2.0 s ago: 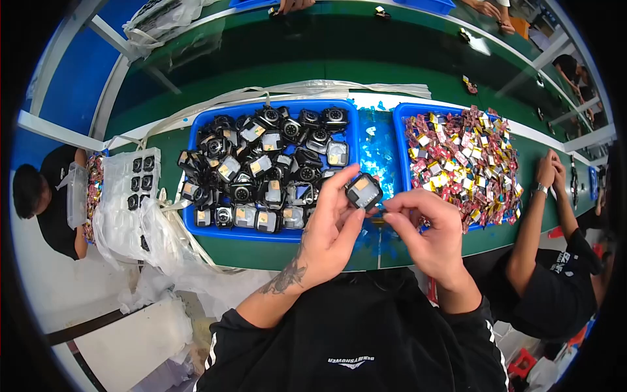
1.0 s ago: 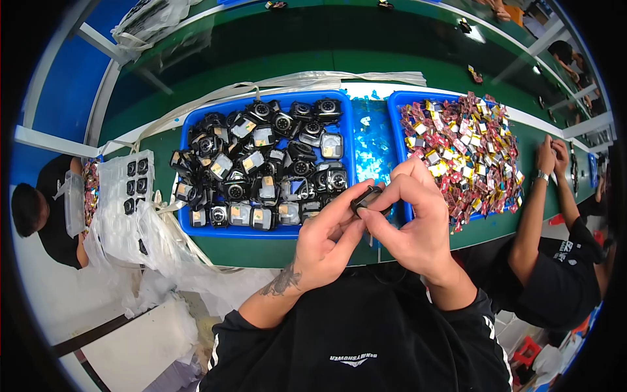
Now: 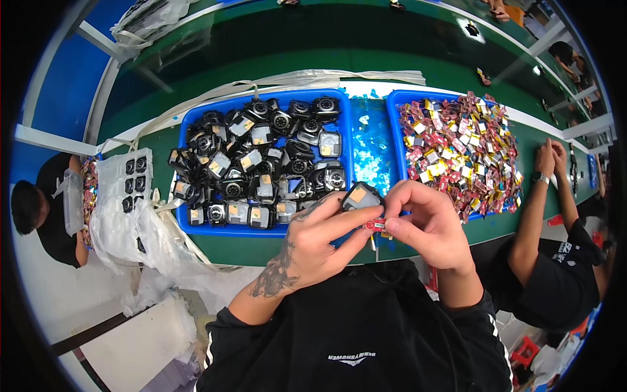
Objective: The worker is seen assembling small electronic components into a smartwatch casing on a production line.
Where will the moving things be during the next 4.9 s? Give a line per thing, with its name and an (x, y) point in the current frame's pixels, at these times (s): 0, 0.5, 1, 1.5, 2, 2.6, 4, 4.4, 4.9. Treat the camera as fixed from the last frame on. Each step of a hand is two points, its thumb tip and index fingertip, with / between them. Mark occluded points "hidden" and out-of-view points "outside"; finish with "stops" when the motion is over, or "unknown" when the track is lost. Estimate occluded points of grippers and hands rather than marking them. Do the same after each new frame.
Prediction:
black smartwatch casing: (362, 199) (369, 205) (366, 212) (314, 163) (379, 53) (421, 50) stops
red circuit board with battery: (375, 225) (379, 225) (363, 223) (307, 182) (374, 50) (421, 46) stops
black smartwatch casing: hidden hidden hidden hidden hidden (326, 188) (362, 177) (366, 182) (372, 187)
red circuit board with battery: hidden hidden hidden hidden hidden (419, 111) (397, 199) (396, 213) (379, 220)
left hand: (362, 228)/(374, 207) (366, 236)/(375, 217) (363, 232)/(375, 192) (336, 202)/(326, 170) (246, 175)/(243, 162) (325, 185)/(327, 170) (385, 209)/(384, 198) (385, 219)/(384, 207) (376, 209)/(381, 200)
right hand: (385, 224)/(389, 219) (382, 228)/(395, 210) (383, 216)/(398, 196) (360, 160)/(355, 126) (382, 55)/(393, 44) (425, 116)/(431, 114) (413, 198)/(409, 192) (414, 210)/(407, 208) (399, 203)/(399, 199)

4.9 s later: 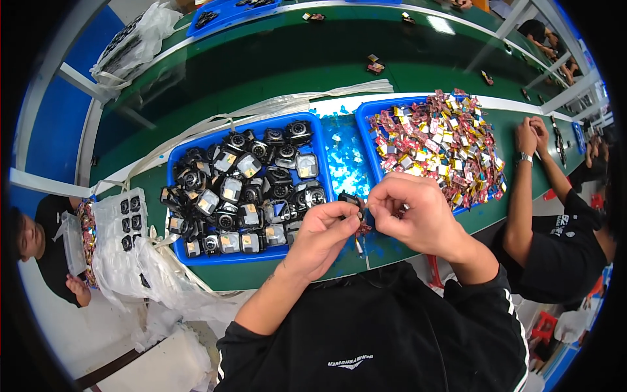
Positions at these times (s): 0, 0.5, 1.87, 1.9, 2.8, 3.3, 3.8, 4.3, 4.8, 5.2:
black smartwatch casing: (350, 202) (316, 197) (324, 171) (323, 172) (356, 198) (357, 204) (340, 196) (335, 192) (340, 205) (345, 209)
red circuit board with battery: (362, 231) (348, 206) (386, 215) (386, 216) (365, 228) (359, 226) (354, 224) (340, 226) (362, 223) (363, 228)
left hand: (356, 222)/(360, 213) (344, 211)/(340, 203) (341, 185)/(349, 173) (340, 186)/(349, 172) (352, 220)/(353, 183) (355, 227)/(356, 190) (335, 215)/(321, 174) (332, 216)/(352, 195) (332, 225)/(358, 203) (350, 226)/(359, 211)
right hand: (377, 213)/(377, 209) (377, 188)/(371, 174) (399, 212)/(399, 200) (399, 212)/(400, 201) (365, 212)/(365, 206) (357, 220)/(373, 215) (369, 210)/(379, 199) (357, 234)/(365, 211) (371, 221)/(372, 211) (375, 229)/(373, 217)

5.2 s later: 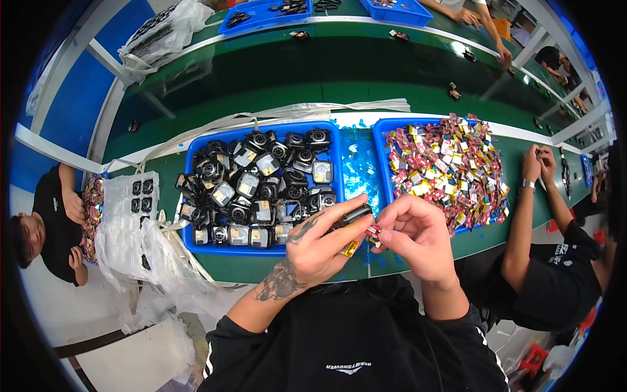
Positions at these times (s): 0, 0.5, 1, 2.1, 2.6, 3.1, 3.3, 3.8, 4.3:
black smartwatch casing: (355, 215) (353, 227) (358, 216) (352, 209) (363, 95) (386, 84) stops
red circuit board with battery: (369, 234) (373, 238) (362, 227) (343, 218) (356, 92) (382, 82) stops
black smartwatch casing: hidden hidden hidden hidden hidden hidden (325, 196) (331, 216) (360, 191)
red circuit board with battery: hidden hidden hidden hidden hidden hidden hidden (442, 169) (429, 203)
left hand: (358, 231)/(368, 216) (358, 246)/(362, 235) (366, 242)/(369, 220) (354, 227)/(334, 197) (245, 198)/(242, 189) (274, 201)/(272, 191) (322, 202)/(311, 177) (328, 206)/(328, 189) (383, 211)/(387, 191)
right hand: (381, 235)/(381, 223) (381, 232)/(379, 231) (376, 232)/(383, 220) (361, 222)/(374, 197) (367, 97)/(370, 81) (320, 182)/(314, 162) (340, 212)/(342, 205) (442, 170)/(450, 169) (427, 200)/(433, 199)

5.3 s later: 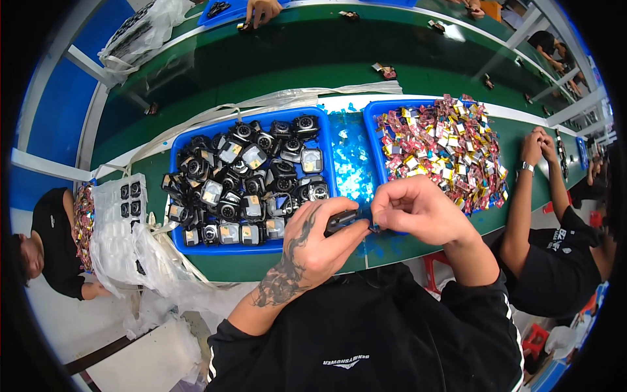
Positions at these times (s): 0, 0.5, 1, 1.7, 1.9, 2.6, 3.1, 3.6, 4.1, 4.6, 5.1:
black smartwatch casing: (341, 220) (328, 201) (333, 200) (337, 195) (340, 195) (339, 192) (344, 201) (329, 194) (333, 222) (336, 209) (331, 212)
red circuit board with battery: (373, 228) (353, 209) (346, 215) (341, 221) (342, 221) (342, 219) (345, 225) (353, 214) (344, 242) (337, 223) (329, 220)
left hand: (359, 233)/(362, 222) (353, 218)/(353, 209) (340, 217)/(335, 173) (341, 210)/(342, 182) (343, 215)/(341, 184) (341, 213)/(341, 183) (342, 222)/(342, 194) (329, 211)/(320, 176) (348, 241)/(350, 224) (343, 235)/(340, 206) (341, 231)/(318, 202)
right hand: (376, 219)/(376, 223) (365, 213)/(363, 200) (354, 212)/(350, 201) (356, 207)/(359, 200) (357, 209)/(358, 201) (354, 203)/(353, 195) (357, 209)/(364, 209) (367, 219)/(368, 204) (372, 233)/(374, 228) (359, 223)/(371, 203) (352, 220)/(366, 198)

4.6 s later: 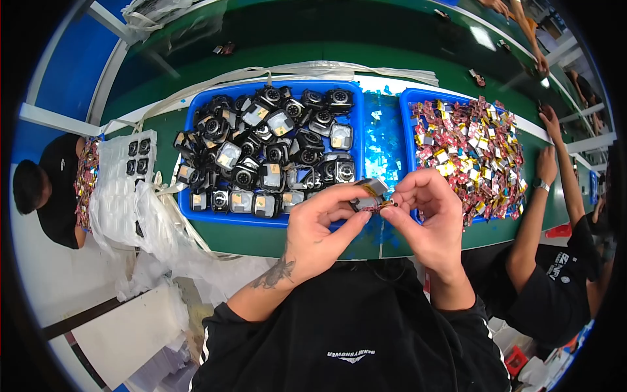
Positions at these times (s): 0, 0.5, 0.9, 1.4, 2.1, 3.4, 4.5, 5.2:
black smartwatch casing: (372, 189) (366, 192) (362, 193) (395, 44) (458, 51) stops
red circuit board with battery: (373, 204) (363, 200) (357, 196) (389, 38) (455, 47) stops
black smartwatch casing: hidden hidden hidden hidden (237, 195) (374, 156) (372, 187) (353, 218)
red circuit board with battery: hidden hidden hidden hidden hidden (472, 171) (401, 213) (385, 218)
left hand: (365, 219)/(367, 188) (364, 215)/(345, 180) (366, 211)/(347, 180) (242, 184)/(227, 161) (256, 192)/(244, 192) (406, 200)/(409, 167) (391, 219)/(386, 209) (372, 213)/(370, 210)
right hand: (384, 209)/(400, 189) (376, 205)/(395, 184) (371, 204)/(384, 177) (390, 52)/(398, 42) (418, 166)/(417, 149) (475, 167)/(475, 162) (417, 213)/(413, 210) (396, 193)/(390, 195)

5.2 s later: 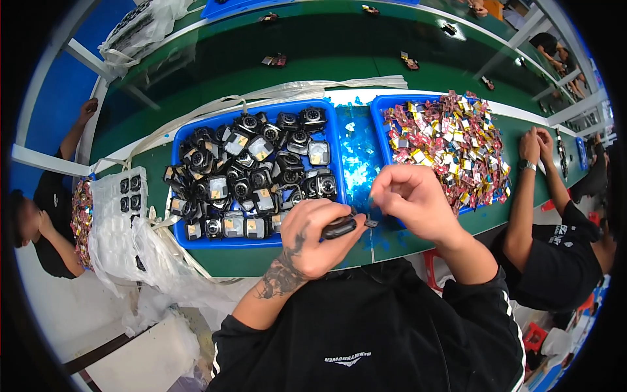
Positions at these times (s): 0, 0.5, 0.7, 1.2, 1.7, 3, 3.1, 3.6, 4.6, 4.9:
black smartwatch casing: (339, 228) (336, 184) (340, 183) (356, 184) (358, 192) (342, 178) (336, 174) (342, 178) (360, 195) (360, 196)
red circuit board with battery: (369, 223) (368, 187) (366, 200) (366, 210) hidden (362, 202) (357, 197) (363, 199) (360, 206) (358, 207)
left hand: (357, 220)/(354, 218) (350, 206)/(355, 179) (340, 195)/(322, 152) (354, 206)/(349, 171) (357, 215)/(353, 179) (343, 197)/(327, 158) (338, 193)/(318, 156) (347, 206)/(351, 176) (356, 218)/(355, 179) (356, 220)/(353, 181)
right hand: (377, 199)/(372, 201) (380, 187)/(378, 179) (371, 199)/(365, 186) (362, 197)/(363, 190) (364, 201)/(377, 201) (389, 177)/(389, 173) (388, 187)/(388, 181) (378, 198)/(376, 190) (372, 208)/(388, 200) (368, 212)/(387, 202)

